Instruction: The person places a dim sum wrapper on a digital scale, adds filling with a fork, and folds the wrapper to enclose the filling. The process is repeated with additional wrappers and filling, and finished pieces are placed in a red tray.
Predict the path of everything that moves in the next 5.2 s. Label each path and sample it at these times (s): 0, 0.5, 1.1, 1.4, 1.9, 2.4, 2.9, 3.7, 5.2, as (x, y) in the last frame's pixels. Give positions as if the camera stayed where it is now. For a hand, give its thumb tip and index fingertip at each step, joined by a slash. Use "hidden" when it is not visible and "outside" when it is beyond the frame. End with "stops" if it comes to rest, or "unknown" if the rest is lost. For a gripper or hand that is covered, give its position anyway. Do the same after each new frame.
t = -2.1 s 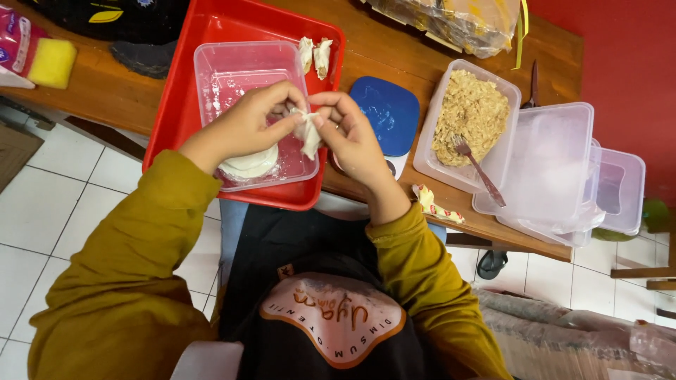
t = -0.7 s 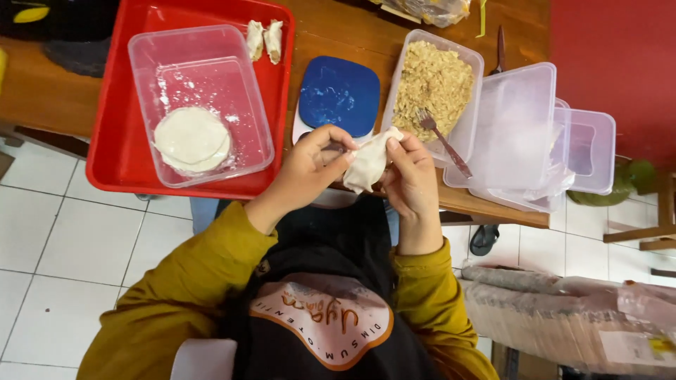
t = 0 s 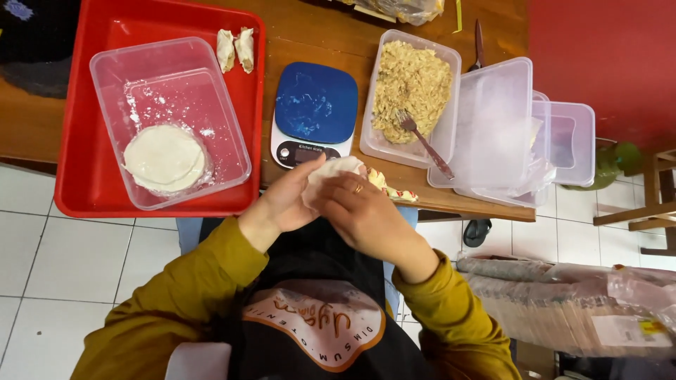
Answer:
white dim sum wrapper: (330, 176) (346, 171) (351, 176) (344, 175) (349, 199) (338, 197) (324, 184) (335, 191) (325, 177)
left hand: (325, 155)/(357, 169) (341, 155)/(356, 137) (340, 167)/(356, 151) (321, 166)/(336, 152) (345, 185)/(363, 175) (327, 179)/(339, 177) (318, 157)/(342, 156) (327, 169)/(347, 166) (316, 154)/(343, 148)
right hand: (317, 210)/(317, 207) (359, 172)/(365, 149) (364, 171)/(369, 165) (384, 165)/(371, 157) (362, 171)/(349, 174) (352, 179)/(350, 168) (332, 206)/(336, 171) (359, 173)/(357, 168) (346, 187)/(364, 146)

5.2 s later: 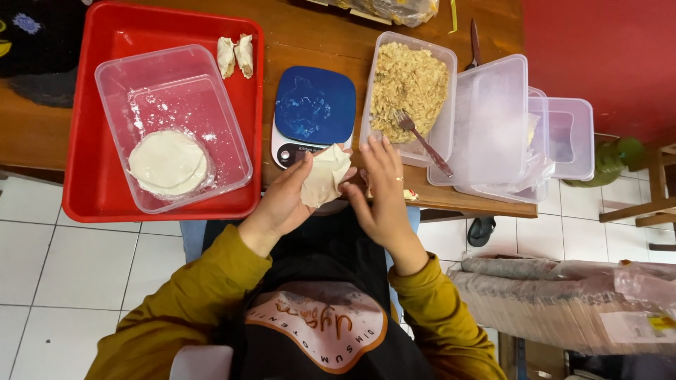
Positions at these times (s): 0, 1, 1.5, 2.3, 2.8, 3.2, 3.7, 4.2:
white dim sum wrapper: (325, 175) (326, 168) (351, 169) (363, 166) (360, 167) (341, 148) (339, 149) (330, 143)
metal fork: (425, 142) (425, 142) (437, 125) (405, 107) (412, 134) (434, 123) (395, 153) (401, 151)
left hand: (316, 152)/(342, 146) (309, 147)/(330, 135) (340, 148)/(356, 141) (352, 146)/(368, 144) (352, 142)/(369, 143) (329, 125)/(351, 121) (318, 128)/(346, 127) (306, 124)/(338, 115)
right hand: (345, 184)/(362, 142) (409, 155)/(408, 147) (453, 145)/(444, 140) (406, 130)/(398, 125) (417, 145)/(409, 143) (438, 136)/(425, 127) (402, 159)/(400, 166) (419, 161)/(412, 167)

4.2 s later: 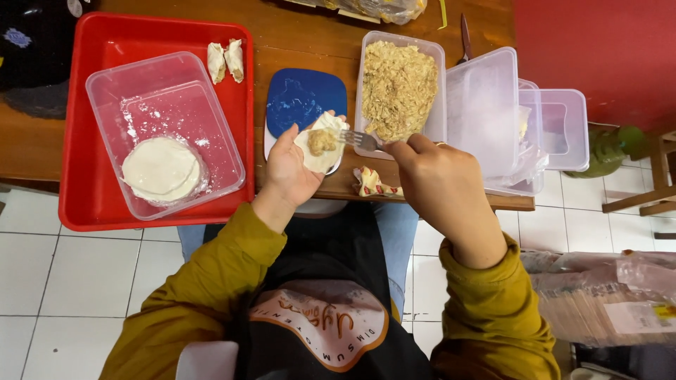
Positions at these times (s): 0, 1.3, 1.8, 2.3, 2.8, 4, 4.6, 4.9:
white dim sum wrapper: (322, 142) (306, 137) (306, 138) (304, 136) (306, 132) (316, 124) (308, 109) (310, 111)
metal fork: (377, 145) (402, 130) (402, 116) (410, 123) (348, 147) (332, 72) (312, 67) (313, 72)
left hand: (297, 124)/(329, 114) (283, 119)/(308, 111) (286, 121)/(309, 111) (283, 118)/(307, 108) (280, 113)/(313, 104) (292, 103)/(320, 94) (297, 97)/(269, 84) (297, 99)/(259, 87)
right hand: (409, 156)/(401, 162) (418, 141)/(413, 139) (418, 127)/(411, 124) (424, 134)/(415, 122) (359, 166)/(359, 158) (330, 106)/(322, 104) (319, 94)/(319, 95) (323, 98)/(324, 100)

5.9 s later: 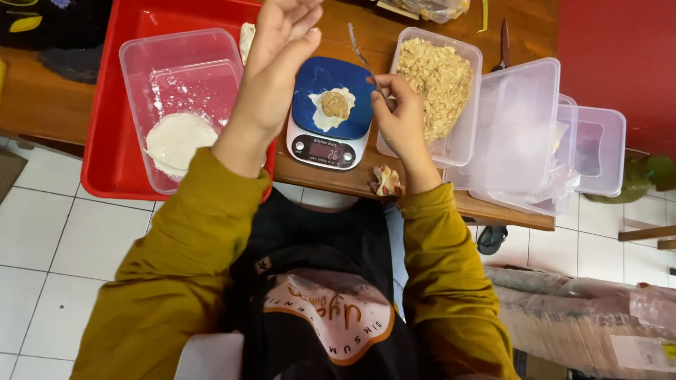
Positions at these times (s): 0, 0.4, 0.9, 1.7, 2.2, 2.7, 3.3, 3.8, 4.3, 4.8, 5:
metal fork: (369, 69) (371, 72) (377, 69) (417, 122) (413, 127) (438, 131) (445, 127) (410, 126) (381, 130) (361, 137) (364, 140)
left hand: (316, 35)/outside (333, 79)/(340, 69) (338, 82)/(342, 71) (361, 172)/(369, 141) (384, 186)/(395, 151) (380, 183)/(396, 152) (378, 185)/(397, 152) (343, 172)/(355, 145) (301, 146)/(311, 122) stops
right hand: (377, 93)/(371, 87) (376, 97)/(371, 90) (389, 97)/(386, 79) (434, 142)/(427, 133) (431, 138)/(422, 133) (461, 146)/(448, 133) (463, 142)/(454, 128) (432, 144)/(420, 130) (402, 148)/(389, 135) (374, 165)/(367, 149) (379, 170)/(372, 152)

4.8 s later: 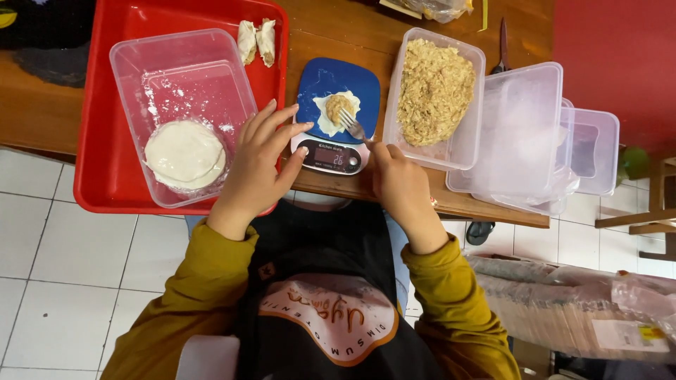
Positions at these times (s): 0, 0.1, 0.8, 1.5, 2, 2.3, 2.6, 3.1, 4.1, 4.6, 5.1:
metal fork: (364, 138) (367, 141) (378, 138) (367, 140) (373, 146) (382, 136) (378, 140) (385, 138) (367, 148) (449, 111) (436, 118)
right hand: (378, 167)/(370, 150) (383, 172)/(375, 154) (386, 175)/(389, 148) (381, 172)/(374, 150) (385, 178)/(385, 157) (387, 178)/(392, 146) (384, 178)/(385, 148) (392, 174)/(393, 148) (396, 175)/(380, 163) (464, 135)/(457, 126) (458, 147)/(446, 124)

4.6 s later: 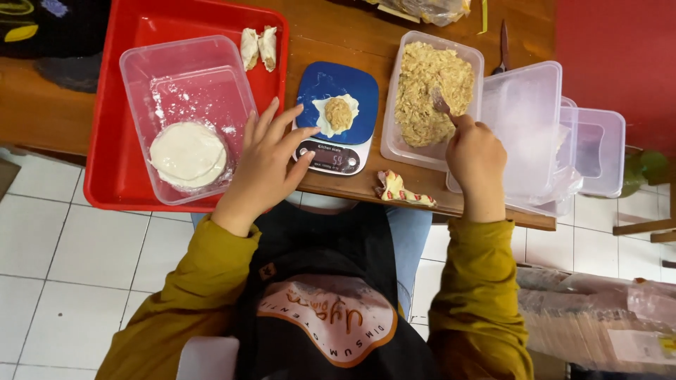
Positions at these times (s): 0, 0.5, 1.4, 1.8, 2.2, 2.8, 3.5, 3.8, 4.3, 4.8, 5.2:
white dim sum wrapper: (336, 114) (336, 114) (335, 112) (335, 113) (334, 113) (335, 114) (335, 113) (336, 113) (337, 112) (348, 103) (335, 77)
metal fork: (447, 111) (431, 116) (360, 135) (368, 138) (385, 136) (397, 137) (397, 142) (399, 143) (396, 144) (400, 146) (416, 141)
left hand: (310, 153)/(318, 132) (316, 131)/(328, 103) (322, 105)/(324, 101) (319, 105)/(315, 94) (324, 105)/(312, 88) (326, 102)/(322, 100) (328, 106)/(318, 105) (336, 108)/(326, 103) (336, 110)/(325, 110) (353, 113)/(345, 103) (327, 67)/(350, 60)
right hand: (462, 135)/(456, 126) (453, 145)/(441, 122) (377, 166)/(365, 145) (384, 178)/(375, 152) (403, 168)/(393, 151) (416, 168)/(403, 147) (413, 170)/(400, 150) (418, 171)/(405, 150) (413, 172)/(401, 151) (417, 174)/(405, 152) (432, 172)/(426, 149)

